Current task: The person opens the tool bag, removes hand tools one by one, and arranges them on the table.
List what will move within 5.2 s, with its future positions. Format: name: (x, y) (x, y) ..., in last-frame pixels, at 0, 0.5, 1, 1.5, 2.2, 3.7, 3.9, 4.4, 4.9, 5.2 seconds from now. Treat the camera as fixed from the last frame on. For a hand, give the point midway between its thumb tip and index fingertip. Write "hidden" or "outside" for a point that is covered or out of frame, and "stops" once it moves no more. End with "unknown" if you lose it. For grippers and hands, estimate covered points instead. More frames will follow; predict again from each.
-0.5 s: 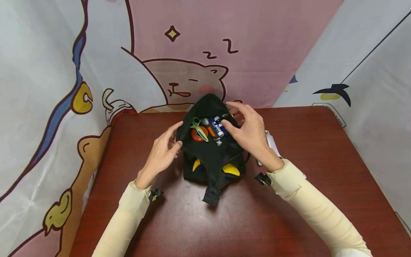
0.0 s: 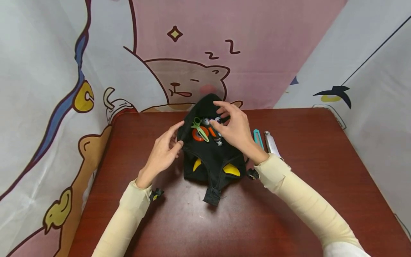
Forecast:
right hand: (216, 112) (209, 119) (211, 127) (212, 129) (212, 135) stops

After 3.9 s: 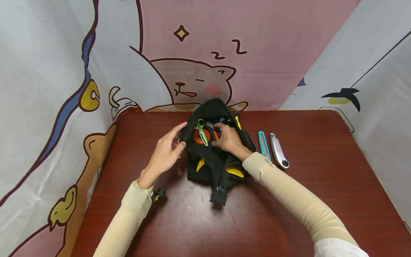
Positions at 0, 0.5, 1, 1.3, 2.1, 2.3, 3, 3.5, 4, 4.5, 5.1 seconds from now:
black and orange utility knife: (216, 135) (215, 135) (213, 136) (214, 136) (230, 134) (238, 135) (276, 142) (296, 145) (299, 147) (295, 149) (291, 150)
right hand: (217, 133) (217, 134) (218, 134) (219, 136) (238, 137) (246, 139) (282, 146) (301, 149) (305, 151) (300, 153) (298, 151)

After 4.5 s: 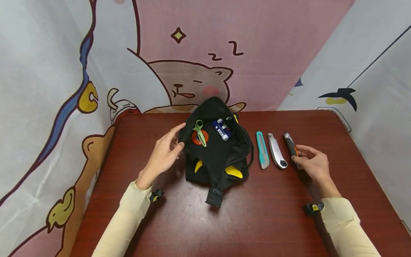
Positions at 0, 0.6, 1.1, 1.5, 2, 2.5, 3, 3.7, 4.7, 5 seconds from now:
right hand: (298, 153) (296, 151) (293, 151) (293, 150) (300, 143) (284, 130) (252, 124) (223, 120) (211, 120) (212, 123)

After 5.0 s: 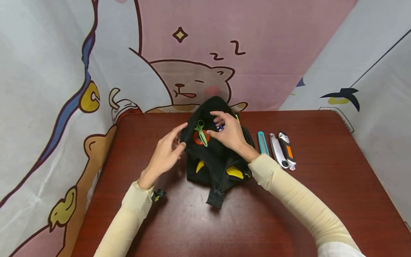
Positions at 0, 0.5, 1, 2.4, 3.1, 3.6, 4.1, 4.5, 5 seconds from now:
right hand: (213, 123) (215, 127) (216, 128) (219, 132) (218, 136) stops

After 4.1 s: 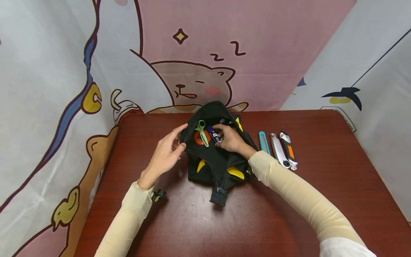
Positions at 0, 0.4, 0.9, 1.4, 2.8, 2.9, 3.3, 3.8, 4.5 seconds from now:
large blue glue stick: (215, 134) (215, 135) (214, 135) (222, 128) (285, 123) (290, 124) (306, 130) (303, 142) (298, 148)
right hand: (218, 136) (219, 136) (219, 137) (227, 131) (290, 125) (296, 126) (312, 133) (310, 145) (306, 150)

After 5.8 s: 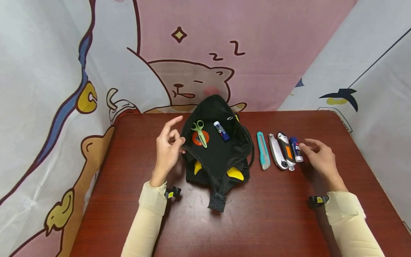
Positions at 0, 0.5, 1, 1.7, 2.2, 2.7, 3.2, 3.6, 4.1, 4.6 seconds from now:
right hand: (309, 142) (298, 123) (270, 112) (231, 107) (215, 118) (214, 125) (214, 128) (216, 130) stops

